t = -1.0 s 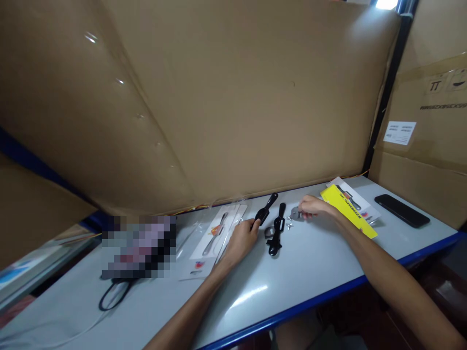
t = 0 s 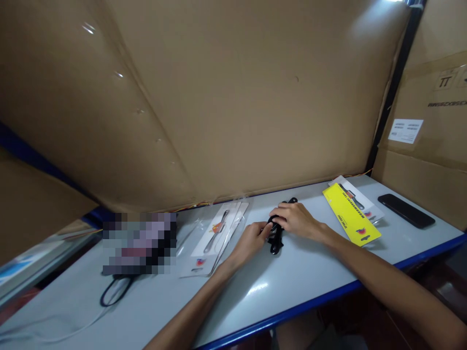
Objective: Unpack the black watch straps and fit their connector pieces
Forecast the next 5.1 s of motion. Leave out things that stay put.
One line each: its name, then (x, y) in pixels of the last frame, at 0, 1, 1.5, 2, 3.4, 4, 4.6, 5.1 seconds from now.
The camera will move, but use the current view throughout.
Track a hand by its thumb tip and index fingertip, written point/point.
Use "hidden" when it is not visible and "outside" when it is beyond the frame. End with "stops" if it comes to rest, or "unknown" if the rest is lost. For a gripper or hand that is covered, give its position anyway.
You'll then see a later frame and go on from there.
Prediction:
black two-handled strap-shaped piece: (274, 221) (264, 215) (264, 219) (269, 221) (275, 226) stops
yellow packaging card: (350, 214) (350, 214) (346, 215) (343, 211) (319, 200) (317, 200) (300, 211) (268, 220)
clear plastic blister shell: (221, 229) (221, 229) (221, 229) (221, 229) (225, 206) (202, 219) (191, 242) (191, 242)
small black connector plate: (277, 211) (302, 210) stops
left hand: (275, 223)/(267, 238) (258, 221)/(257, 230) (258, 223)/(257, 229) (266, 226)/(264, 230) (220, 220)/(227, 208) (208, 220)/(205, 217) (264, 201)/(268, 200) (256, 201)/(280, 203)
right hand: (275, 218)/(270, 219) (307, 206)/(307, 205) (342, 192)/(341, 189) (338, 194)/(338, 193) (319, 183)/(320, 187) (316, 184)/(317, 188) (297, 191)/(300, 194) (279, 198)/(282, 206)

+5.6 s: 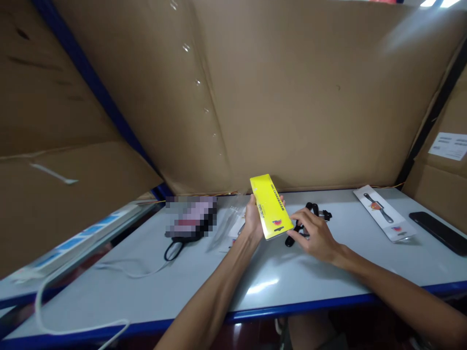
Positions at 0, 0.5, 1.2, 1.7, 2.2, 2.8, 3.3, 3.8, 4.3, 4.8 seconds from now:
black two-handled strap-shaped piece: hidden hidden hidden hidden hidden (278, 208) (296, 215) (321, 203) (312, 204) (303, 210)
yellow packaging card: (270, 206) (274, 210) (276, 217) (388, 247) (354, 221) stops
clear plastic blister shell: hidden hidden hidden hidden hidden (279, 206) (291, 208) (257, 200) (246, 220) (246, 220)
left hand: (258, 192)/(277, 191) (266, 195)/(281, 195) (268, 202)/(283, 200) unknown
right hand: (290, 231)/(288, 221) (290, 237)/(285, 236) (289, 239)/(285, 242) outside/(459, 289) (376, 249)/(361, 245) (301, 207)/(299, 203) (295, 200)/(299, 207) (318, 194)/(316, 196) (311, 195)/(311, 198) (303, 198)/(303, 202)

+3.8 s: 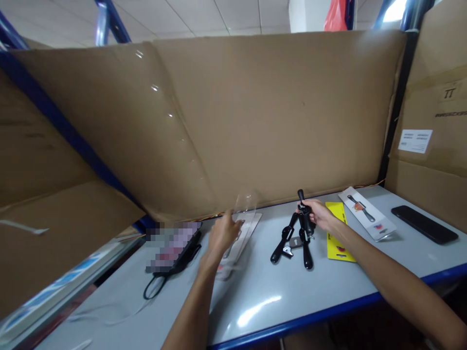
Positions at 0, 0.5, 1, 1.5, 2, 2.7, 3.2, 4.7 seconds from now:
black two-handled strap-shaped piece: (305, 211) (295, 214) (286, 222) stops
clear plastic blister shell: (242, 218) (231, 240) stops
left hand: (240, 221)/(239, 212) (287, 222)/(288, 227) (290, 221)/(289, 235) (283, 226)/(286, 235) (283, 229)/(285, 237) (283, 227)/(285, 240) (282, 226)/(282, 239) (281, 226)/(281, 239)
right hand: (301, 203)/(299, 205) (294, 205)/(294, 208) (285, 209)/(286, 213) (285, 223)/(287, 226) (289, 226)/(289, 228) (288, 224)/(282, 225) (291, 222)/(281, 219) (291, 223)/(279, 223)

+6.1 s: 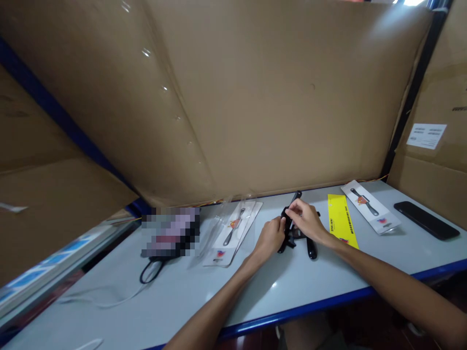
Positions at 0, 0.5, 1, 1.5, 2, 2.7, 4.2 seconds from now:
black two-handled strap-shaped piece: (287, 217) (288, 217) (286, 215) (286, 212) (285, 209) (282, 210) (276, 208)
left hand: (284, 218)/(286, 229) (284, 219)/(286, 230) (284, 217)/(283, 230) (284, 217)/(281, 229) (286, 211)/(283, 224) (284, 212)/(279, 224) (274, 211)/(273, 223)
right hand: (288, 211)/(290, 212) (293, 216)/(289, 215) (291, 209)/(291, 210) (297, 218)/(296, 223) (291, 208)/(289, 213) (304, 214)/(307, 219) (307, 201)/(309, 206)

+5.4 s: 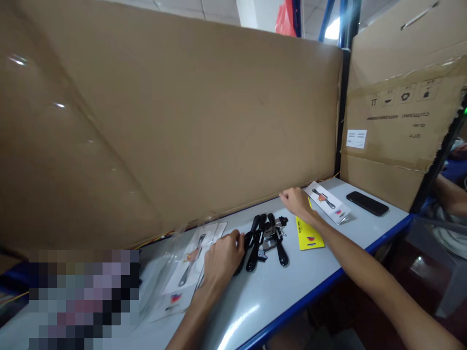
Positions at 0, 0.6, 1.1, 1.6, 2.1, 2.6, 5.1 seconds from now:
yellow packaging card: (308, 227) (307, 225) (321, 218) stops
white printed packaging card: (327, 202) (327, 202) (324, 201) (324, 203) (300, 186) (241, 245) hidden
left hand: (243, 235)/(240, 245) (239, 238)/(245, 235) (238, 243)/(247, 240) (240, 236)/(247, 235) (244, 219)/(243, 215) (229, 225)/(246, 222) (205, 230)/(223, 220)
right hand: (283, 195)/(285, 201) (297, 211)/(303, 204) (322, 195)/(326, 191) (321, 199)/(324, 196) (304, 182)/(303, 177) (248, 237)/(245, 226) unknown

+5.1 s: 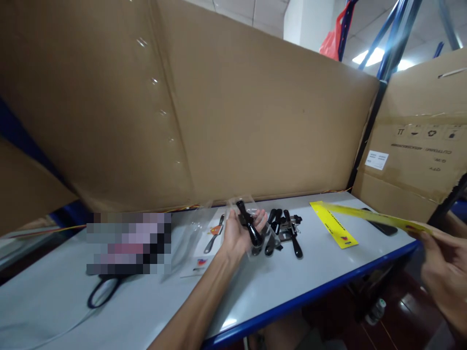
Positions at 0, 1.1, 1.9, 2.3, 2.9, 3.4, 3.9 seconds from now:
black two-handled strap-shaped piece: (247, 221) (257, 223) (276, 216) (291, 204) (285, 205) (278, 210) (269, 211)
clear plastic blister shell: (249, 225) (246, 221) (266, 222) (206, 208) (213, 221) (218, 232) (218, 232)
left hand: (233, 210)/(249, 205) (252, 206)/(264, 211) (273, 215)/(264, 203) (206, 206)/(208, 201) (258, 196)/(254, 192) (284, 213)/(278, 227) (272, 215)/(267, 230)

